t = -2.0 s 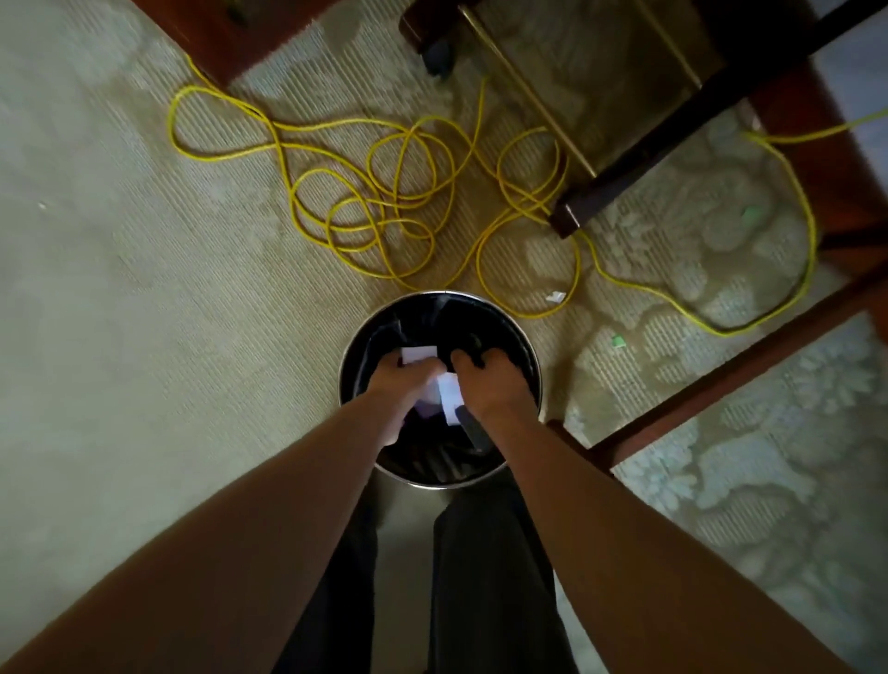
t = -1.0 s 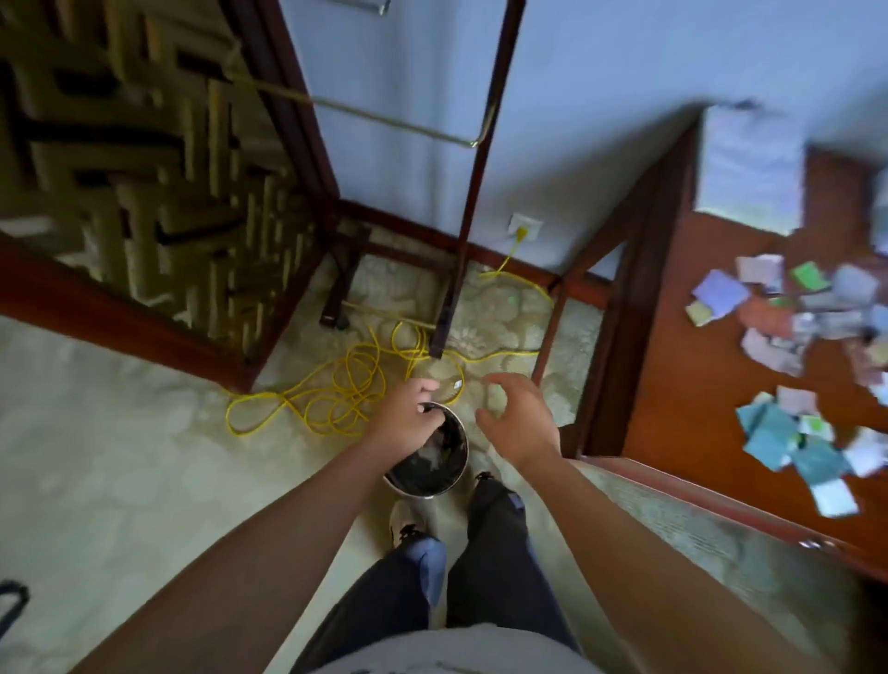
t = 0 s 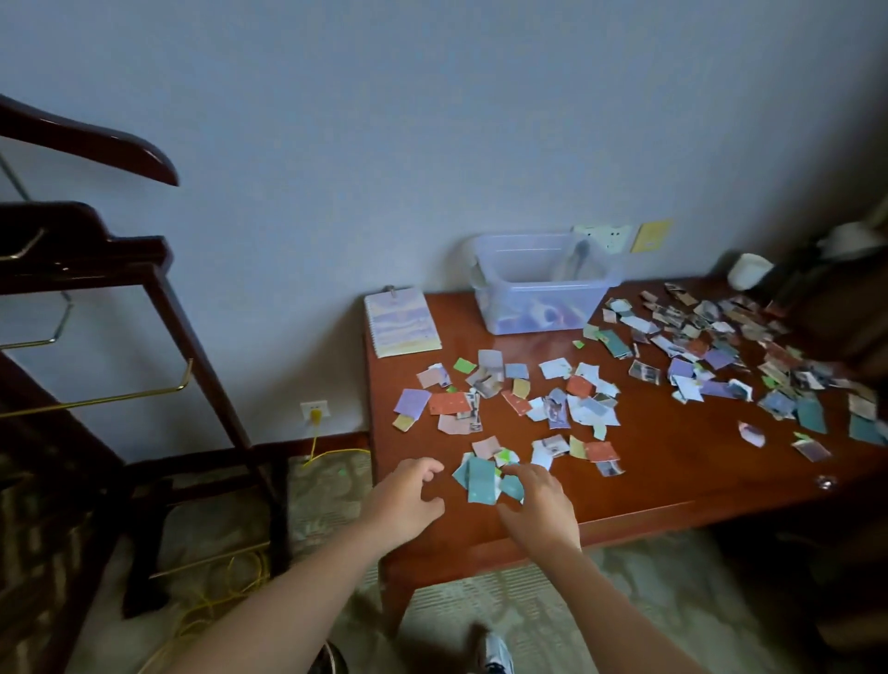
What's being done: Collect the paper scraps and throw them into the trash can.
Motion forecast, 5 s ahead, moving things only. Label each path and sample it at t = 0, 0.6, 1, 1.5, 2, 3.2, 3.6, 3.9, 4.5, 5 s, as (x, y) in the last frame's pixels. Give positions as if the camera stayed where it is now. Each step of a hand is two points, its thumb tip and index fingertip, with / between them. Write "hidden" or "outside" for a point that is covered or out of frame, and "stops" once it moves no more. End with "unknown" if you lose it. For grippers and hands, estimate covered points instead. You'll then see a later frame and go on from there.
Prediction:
left hand: (444, 494)/(442, 462) (496, 487)/(472, 459) (500, 485)/(462, 460) (485, 490)/(473, 477) (470, 477)/(464, 467) (487, 493)/(467, 456) (485, 493)/(470, 471) (486, 495)/(471, 475) (485, 495)/(469, 471) (472, 465)/(474, 464)
right hand: (501, 500)/(504, 466) (541, 508)/(521, 477) (543, 499)/(529, 487) (540, 496)/(505, 469) (535, 493)/(504, 473) (510, 475)/(483, 444) (513, 483)/(489, 447) (514, 479)/(496, 455) (516, 473)/(503, 456) (533, 444)/(525, 436)

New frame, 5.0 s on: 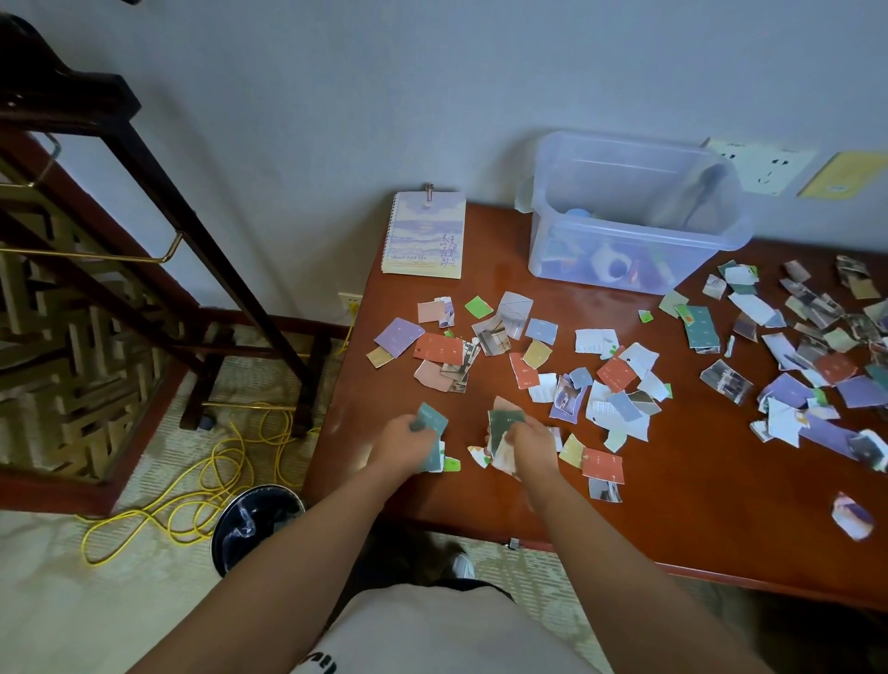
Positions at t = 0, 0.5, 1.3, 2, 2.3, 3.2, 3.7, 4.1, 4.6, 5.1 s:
teal, green and pink paper scraps: (433, 432) (421, 445) (449, 453) (421, 448) (343, 445) (221, 520) (261, 528) (259, 523) hidden hidden
left hand: (427, 435)/(431, 434) (438, 378)/(433, 414) (451, 466)/(442, 434) (421, 459)/(414, 453) (348, 458)/(340, 452) (224, 529)/(211, 535) (268, 537)/(262, 526) (251, 544)/(250, 528) (212, 531)/(222, 514) (243, 480)/(255, 466)
right hand: (512, 434)/(511, 419) (501, 390)/(494, 432) (486, 452)/(492, 436) (453, 455)/(461, 443) (373, 452)/(384, 445) (259, 526)/(262, 527) (262, 513)/(278, 526) (266, 530)/(272, 517) (243, 517)/(249, 497) (284, 473)/(282, 452)

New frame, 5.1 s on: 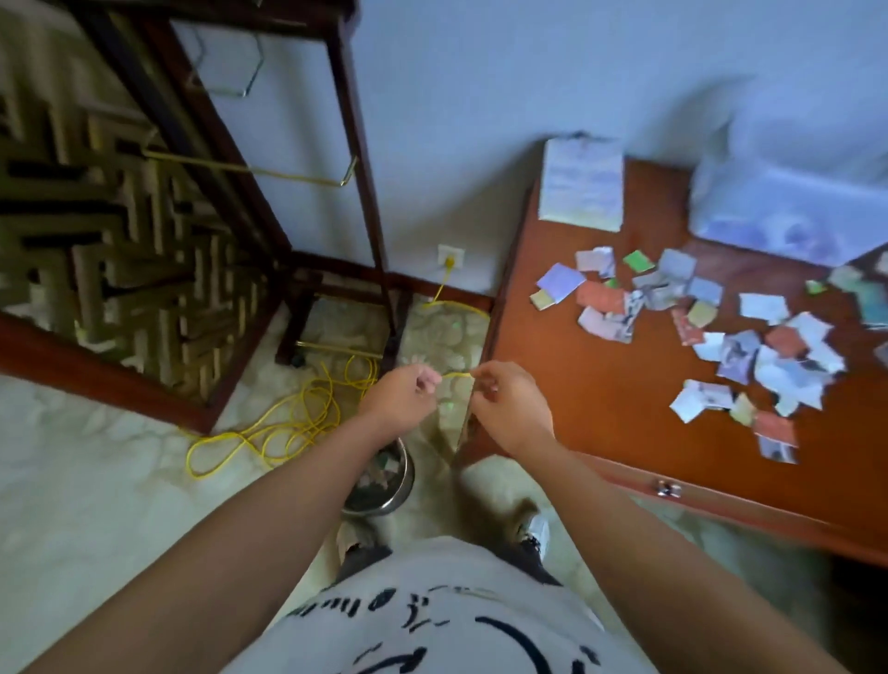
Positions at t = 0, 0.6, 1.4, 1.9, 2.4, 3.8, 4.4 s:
white, yellow and red paper scraps: (744, 413) (744, 413) (732, 413) (728, 414) (730, 406) (674, 398) (745, 451)
left hand: (432, 398)/(443, 387) (640, 377)/(654, 364) (732, 402)/(727, 372) (711, 403)/(714, 383) (700, 374)/(699, 374) (682, 391)/(684, 391) (741, 394)/(730, 398)
right hand: (477, 395)/(470, 376) (693, 385)/(692, 362) (772, 437)/(769, 400) (774, 426)/(770, 415) (787, 438)/(769, 422) (754, 419)/(749, 414) (745, 459)/(767, 451)

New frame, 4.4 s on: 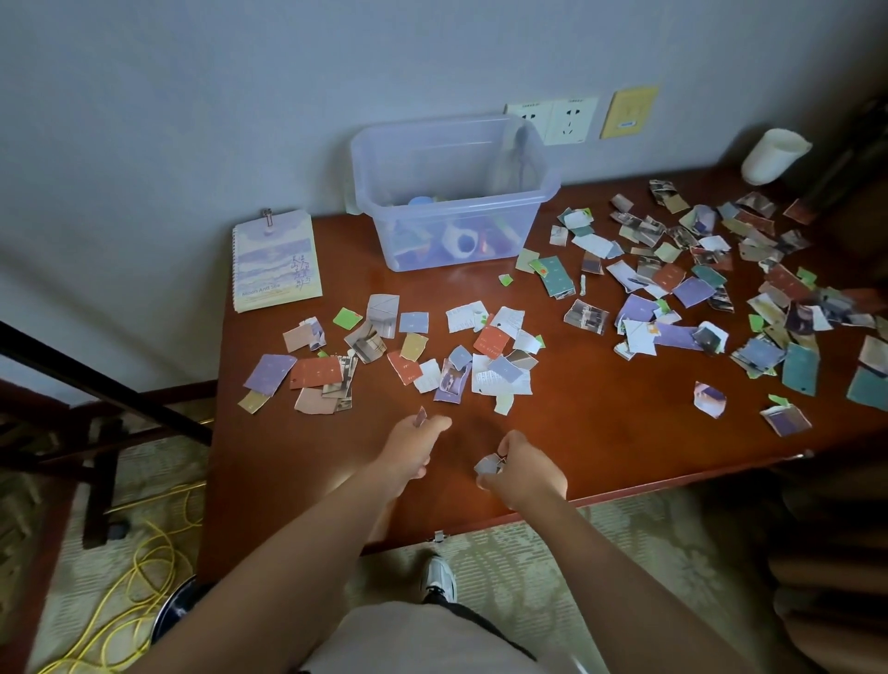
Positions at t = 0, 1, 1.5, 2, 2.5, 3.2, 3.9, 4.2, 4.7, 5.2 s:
white, yellow and red paper scraps: (486, 463) (423, 373) (463, 366) (475, 373) (476, 380) (466, 384) (331, 406) (155, 518) (75, 667) (189, 632)
left hand: (446, 421)/(440, 428) (433, 381)/(436, 376) (448, 382)/(450, 346) (462, 390)/(453, 358) (460, 373)/(450, 371) (465, 383)/(457, 383) (328, 400)/(317, 407) (148, 514)/(138, 519) (62, 663)/outside (179, 630)/(184, 640)
right hand: (481, 475)/(501, 455) (494, 396)/(498, 403) (494, 388)/(499, 347) (496, 399)/(493, 365) (495, 390)/(498, 373) (484, 390)/(472, 368) (359, 410)/(364, 403) (186, 509)/(192, 503) (97, 635)/(97, 633) (196, 616)/(196, 614)

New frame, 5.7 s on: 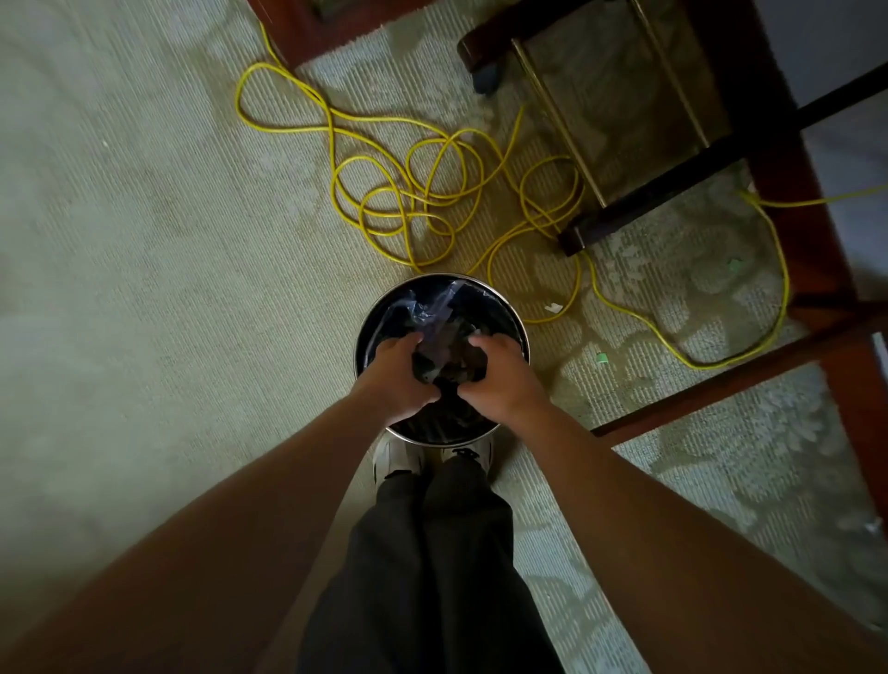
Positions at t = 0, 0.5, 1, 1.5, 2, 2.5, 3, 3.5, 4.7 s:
left hand: (437, 396)/(415, 333) (443, 417)/(441, 349) unknown
right hand: (458, 386)/(468, 339) (513, 416)/(518, 368) unknown

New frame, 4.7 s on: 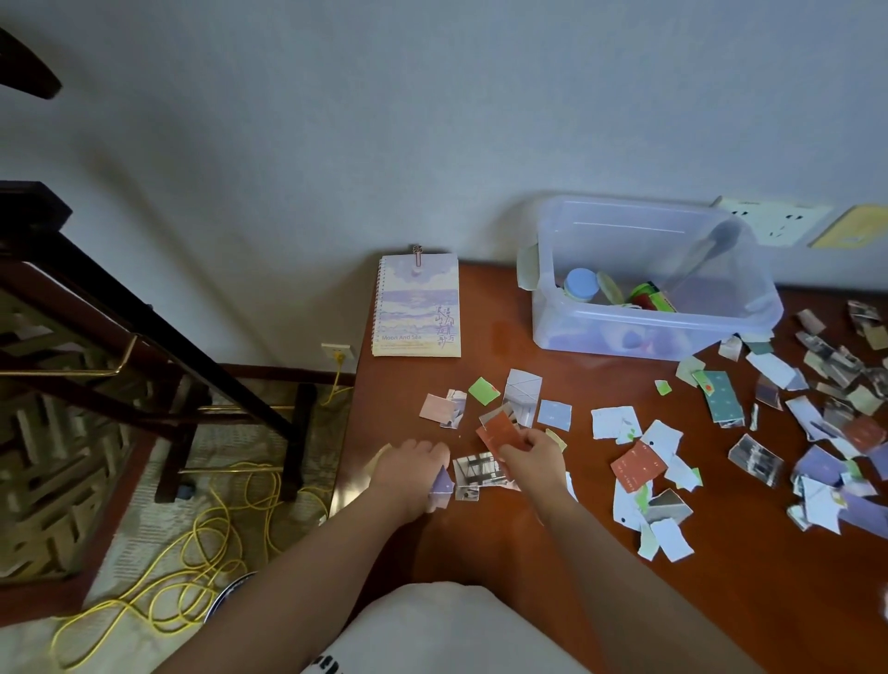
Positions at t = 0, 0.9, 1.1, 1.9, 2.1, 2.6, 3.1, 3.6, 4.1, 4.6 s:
purple, red and pink paper scraps: (469, 461) (460, 434) (450, 428) (410, 447) (388, 431) (392, 459) (421, 441) (448, 405) stops
left hand: (433, 495)/(440, 459) (459, 424)/(453, 423) (477, 420)/(456, 423) (420, 399)/(416, 422) (404, 441)/(393, 429) (400, 468)/(382, 448) (423, 426)/(424, 418) (448, 400)/(447, 390) (448, 409)/(441, 399) (450, 413)/(452, 418)
right hand: (494, 440)/(502, 439) (479, 437)/(483, 424) (460, 435)/(463, 428) (436, 433)/(441, 417) (463, 452)/(466, 427) (460, 480)/(468, 455) (497, 445)/(492, 441) (484, 429)/(516, 414) (491, 422)/(494, 428) (488, 433)/(496, 421)

